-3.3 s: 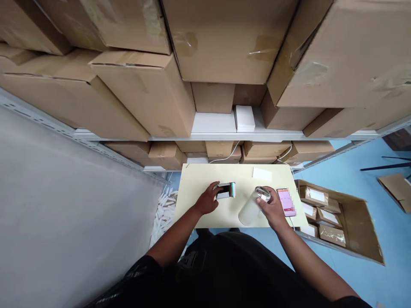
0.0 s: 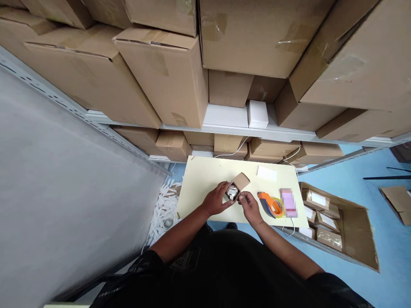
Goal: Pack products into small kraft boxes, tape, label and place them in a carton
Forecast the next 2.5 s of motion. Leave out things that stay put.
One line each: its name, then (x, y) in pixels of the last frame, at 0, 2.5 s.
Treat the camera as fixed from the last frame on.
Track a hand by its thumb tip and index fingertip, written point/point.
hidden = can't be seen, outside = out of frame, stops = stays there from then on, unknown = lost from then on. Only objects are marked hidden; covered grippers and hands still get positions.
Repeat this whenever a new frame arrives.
small green product box: (236, 188) (204, 171)
left hand: (233, 202)/(230, 183) (203, 181)/(200, 168)
right hand: (240, 196)/(238, 196) (206, 183)/(206, 172)

